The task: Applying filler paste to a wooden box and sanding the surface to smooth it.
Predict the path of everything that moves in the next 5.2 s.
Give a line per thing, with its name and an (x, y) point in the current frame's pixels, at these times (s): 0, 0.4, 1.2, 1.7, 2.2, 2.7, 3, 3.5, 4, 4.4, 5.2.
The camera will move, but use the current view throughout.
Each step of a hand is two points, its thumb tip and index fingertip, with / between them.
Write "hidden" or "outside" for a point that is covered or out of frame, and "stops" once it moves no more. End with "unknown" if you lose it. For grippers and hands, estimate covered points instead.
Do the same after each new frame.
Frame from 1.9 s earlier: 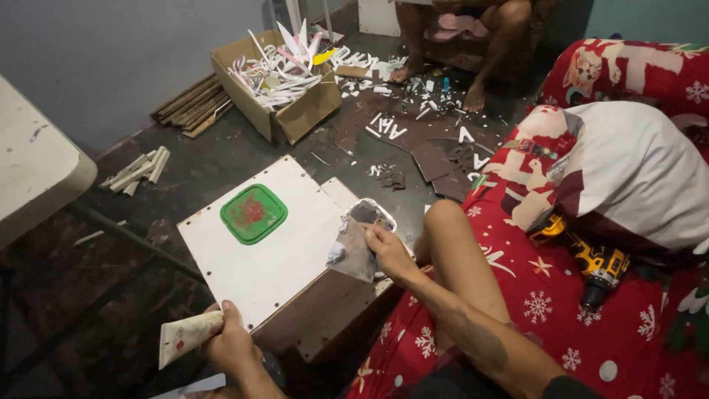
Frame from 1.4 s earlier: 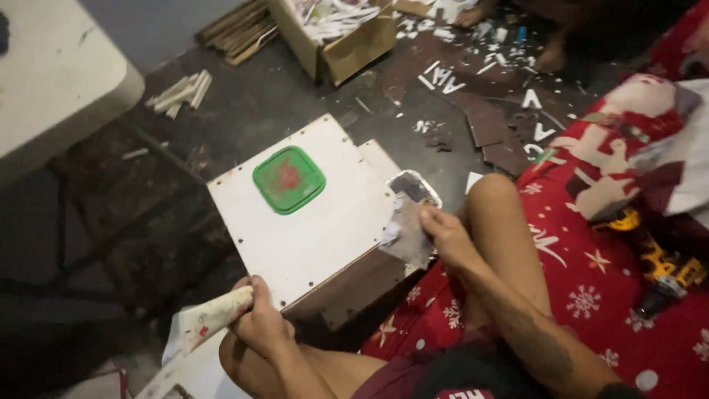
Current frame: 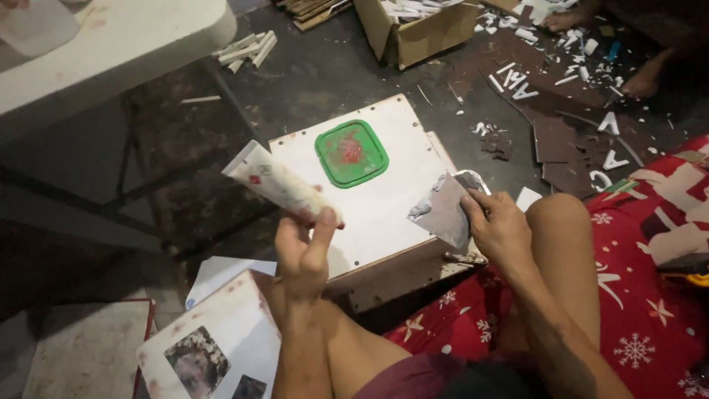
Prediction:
white squeeze tube with red logo: (277, 184) (337, 188) (376, 261) (344, 261) (376, 257) (379, 243) (382, 240) (395, 242) (404, 234) (400, 241) (382, 264)
flat metal putty scraper: (444, 213) (438, 213) (470, 208) stops
left hand: (334, 209)/(331, 214) (375, 221)/(364, 237) (343, 226)/(352, 231) (313, 229)/(319, 230) (356, 227)/(359, 241) (371, 228)/(367, 249) (371, 223)/(363, 240) (391, 247)/(379, 266) (408, 239)/(394, 254) (391, 235)/(378, 265) (365, 240)/(365, 258)
right hand: (466, 199)/(466, 193) (432, 196)/(424, 209) (376, 245)/(363, 234) (410, 299)/(369, 271) (369, 235)/(371, 230) (399, 223)/(398, 237) (395, 213)/(394, 230) (419, 209)/(411, 231) (433, 196)/(427, 226) (422, 207)/(417, 229) (386, 243)/(382, 265)

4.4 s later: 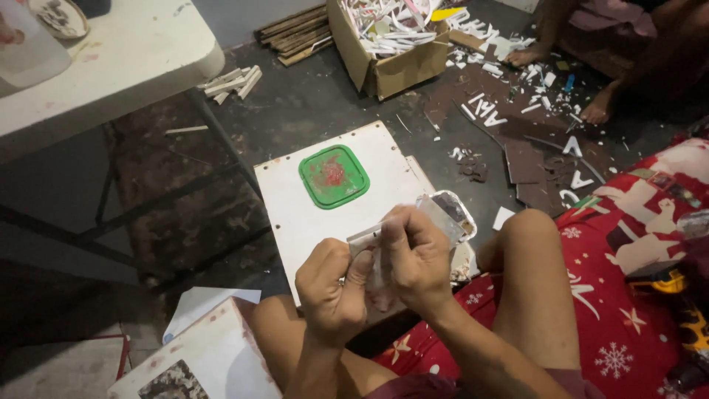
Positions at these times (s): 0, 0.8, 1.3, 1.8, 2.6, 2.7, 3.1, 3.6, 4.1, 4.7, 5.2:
white squeeze tube with red logo: (372, 257) (356, 280) (370, 257) (381, 258) (364, 281) (376, 274) (389, 262) (373, 270) (382, 270) (378, 259) (367, 259)
left hand: (364, 251)/(353, 281) (339, 256)/(339, 274) (369, 255)/(355, 278) (369, 257)/(355, 284) (356, 265)/(351, 286) (360, 267)/(352, 287) (370, 261)/(367, 270) (344, 262)/(350, 271) (357, 258)/(370, 259) (354, 259)/(356, 277) (350, 254)/(348, 284)
right hand: (391, 224)/(388, 245) (360, 259)/(357, 281) (386, 238)/(389, 266) (393, 228)/(378, 251) (372, 245)/(371, 261) (385, 247)/(381, 261) (406, 236)/(396, 245) (358, 267)/(365, 214) (377, 257)/(352, 246) (393, 251)/(349, 208) (385, 243)/(391, 270)

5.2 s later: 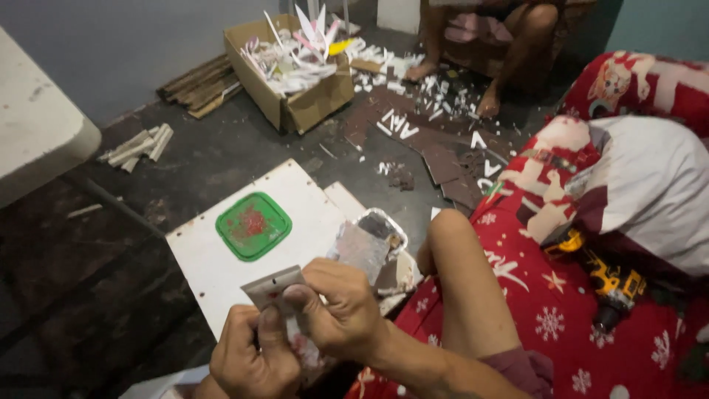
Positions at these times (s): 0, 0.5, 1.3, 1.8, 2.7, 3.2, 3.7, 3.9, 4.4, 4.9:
white squeeze tube with red logo: (286, 308) (290, 304) (282, 309) (287, 316) (270, 297) (273, 304) (268, 314) (265, 314) (271, 301) (261, 293)
left hand: (269, 307)/(278, 338) (277, 305)/(281, 334) (288, 298)/(273, 344) (286, 286)/(283, 323) (257, 314)/(229, 301) (289, 330)/(278, 337) (266, 312)/(267, 341) (264, 319)/(273, 319) (286, 318)/(289, 312) (253, 326)/(274, 309)
right hand: (292, 290)/(311, 312) (292, 260)/(318, 293) (292, 281)/(286, 286) (282, 273)/(276, 285) (288, 280)/(287, 292) (291, 297)/(293, 304) (290, 299)/(287, 298) (289, 303)/(283, 301) (295, 287)/(286, 287) (283, 287)/(280, 295)

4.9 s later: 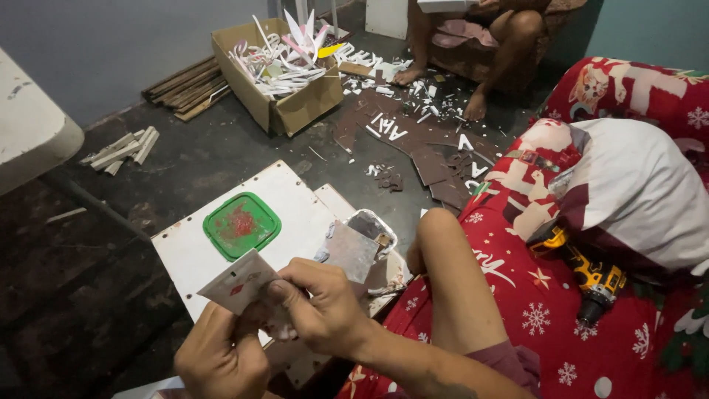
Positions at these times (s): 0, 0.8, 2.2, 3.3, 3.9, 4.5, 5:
white squeeze tube with red logo: (250, 293) (192, 306) (224, 236) (222, 229) (206, 226) (204, 225) (240, 238)
left hand: (243, 326)/(263, 308) (217, 316)/(205, 367) (242, 255)/(243, 273) (202, 224)/(205, 224) (235, 245)/(234, 243) (214, 244)/(218, 259) (226, 239)/(233, 248)
right hand: (272, 286)/(270, 294) (273, 256)/(228, 225) (227, 222)/(221, 237) (229, 231)/(242, 246) (222, 221)/(231, 238) (220, 256)/(208, 223) (252, 229)/(239, 231)

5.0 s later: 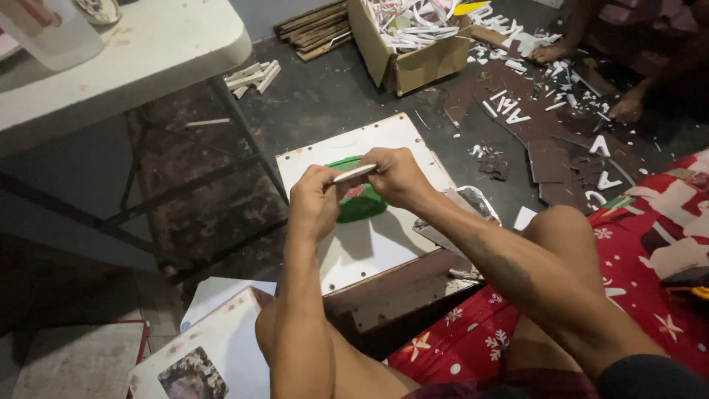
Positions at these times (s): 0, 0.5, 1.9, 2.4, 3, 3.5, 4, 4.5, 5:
white squeeze tube with red logo: (353, 180) (351, 181) (334, 140) (332, 139) (332, 139) (322, 135) (319, 138) (327, 123) (330, 119)
left hand: (343, 176)/(347, 187) (338, 184)/(342, 178) (339, 177)/(336, 176) (341, 177)/(337, 175) (337, 178)/(331, 178) (329, 176)/(327, 173) (326, 174)/(323, 172) (296, 163)/(288, 155) (290, 153)/(294, 147)
right hand: (364, 174)/(353, 173) (352, 176)/(351, 175) (345, 179)/(349, 177) (339, 180)/(351, 177) (345, 177)/(350, 181) (339, 172)/(343, 173) (334, 172)/(349, 161) (336, 162)/(355, 153) (339, 154)/(350, 161)

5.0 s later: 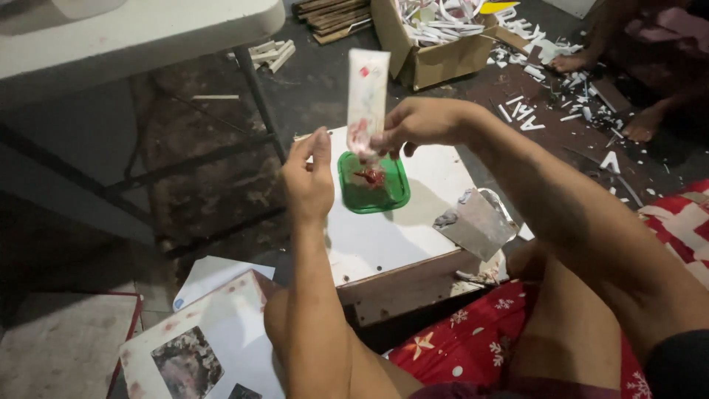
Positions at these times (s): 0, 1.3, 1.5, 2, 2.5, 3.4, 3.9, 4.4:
white squeeze tube with red logo: (367, 104) (483, 122) (513, 97) (450, 161) hidden hidden hidden hidden
translucent plastic pitcher: (89, 6) (89, 6) (89, 6) (89, 6) (89, 6) outside outside outside
left hand: (323, 135)/(325, 129) (388, 212)/(372, 163) (289, 179)/(279, 163) (282, 194)/(273, 180) (290, 196)/(288, 179) outside outside outside
right hand: (373, 142)/(381, 150) (492, 135)/(476, 129) (525, 91)/(520, 89) (454, 152)/(453, 158) (473, 165)/(474, 164) (613, 172)/(604, 191) (619, 174)/(616, 169) (605, 172)/(615, 165)

